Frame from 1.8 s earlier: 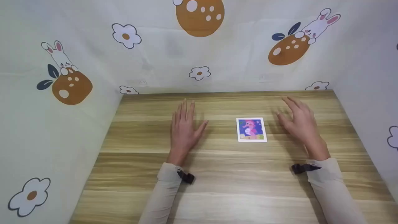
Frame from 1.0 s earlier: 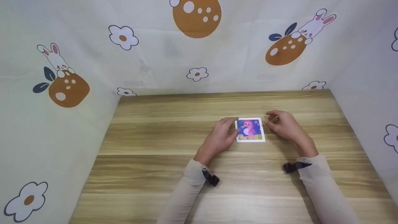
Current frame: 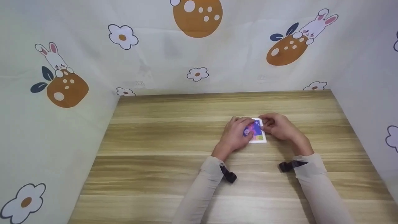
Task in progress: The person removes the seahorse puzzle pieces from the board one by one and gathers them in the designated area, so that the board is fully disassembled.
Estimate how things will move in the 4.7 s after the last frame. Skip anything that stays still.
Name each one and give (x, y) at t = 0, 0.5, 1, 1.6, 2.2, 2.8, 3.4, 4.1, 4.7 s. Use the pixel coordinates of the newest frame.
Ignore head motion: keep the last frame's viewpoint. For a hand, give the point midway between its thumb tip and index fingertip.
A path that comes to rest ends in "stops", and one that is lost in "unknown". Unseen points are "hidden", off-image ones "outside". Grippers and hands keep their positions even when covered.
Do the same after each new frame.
blue corner puzzle piece with bubbles: (257, 123) (258, 123) (258, 123) (258, 123) (256, 123) (256, 123) (256, 123) (249, 121) (229, 123)
left hand: (251, 128) (254, 127) (255, 126) (256, 126) (255, 126) (255, 125) (254, 124) (245, 121) (226, 124)

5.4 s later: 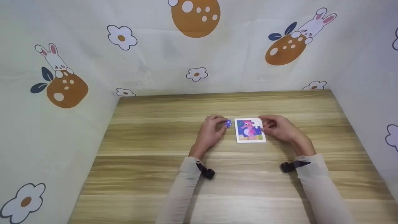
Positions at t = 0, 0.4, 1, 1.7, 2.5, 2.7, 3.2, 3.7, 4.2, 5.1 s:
left hand: (224, 125) (225, 125) (236, 127) (244, 124) stops

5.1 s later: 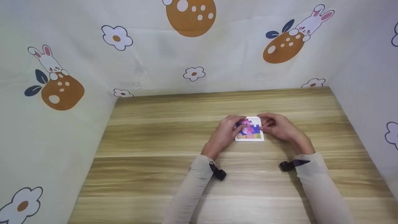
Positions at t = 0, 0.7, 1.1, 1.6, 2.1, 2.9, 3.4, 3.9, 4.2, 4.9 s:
pink seahorse head puzzle piece: (245, 123) (224, 121) (218, 121) (219, 124) (218, 124) (219, 123) hidden hidden hidden hidden
left hand: (243, 123) (222, 122) (216, 123) (216, 124) (216, 125) (218, 123) (229, 125) (235, 124) stops

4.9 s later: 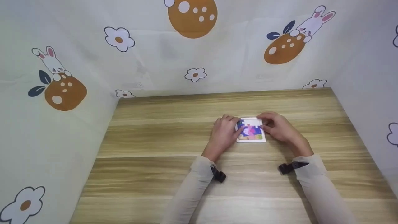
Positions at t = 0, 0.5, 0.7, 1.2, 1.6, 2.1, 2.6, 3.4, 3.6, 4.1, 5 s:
blue-green corner puzzle piece: (241, 123) (241, 123) (241, 123) (240, 124) (240, 124) (240, 122) (239, 122) (223, 121) (217, 121) (210, 123) (210, 124)
left hand: (239, 126) (240, 125) (239, 125) (242, 127) (242, 127) (240, 124) (238, 124) (220, 124) (214, 124) (208, 125) (208, 127)

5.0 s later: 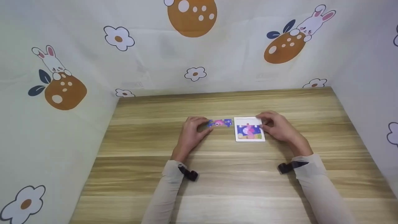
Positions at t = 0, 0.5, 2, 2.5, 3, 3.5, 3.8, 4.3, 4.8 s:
left hand: (208, 126) (207, 126) (207, 123) (225, 127) (248, 129) (251, 131) stops

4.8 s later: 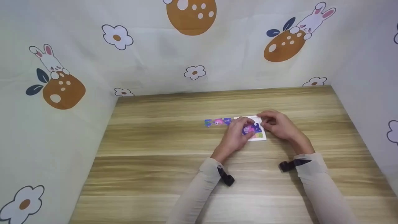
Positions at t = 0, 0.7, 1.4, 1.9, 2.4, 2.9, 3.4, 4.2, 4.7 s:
dark blue edge puzzle piece: (257, 128) (257, 128) (255, 128) (256, 127) (254, 127) (252, 121) (238, 118) (229, 127) (229, 128)
left hand: (252, 129) (252, 130) (254, 130) (253, 130) (251, 129) (250, 122) (236, 119) (227, 130) (227, 130)

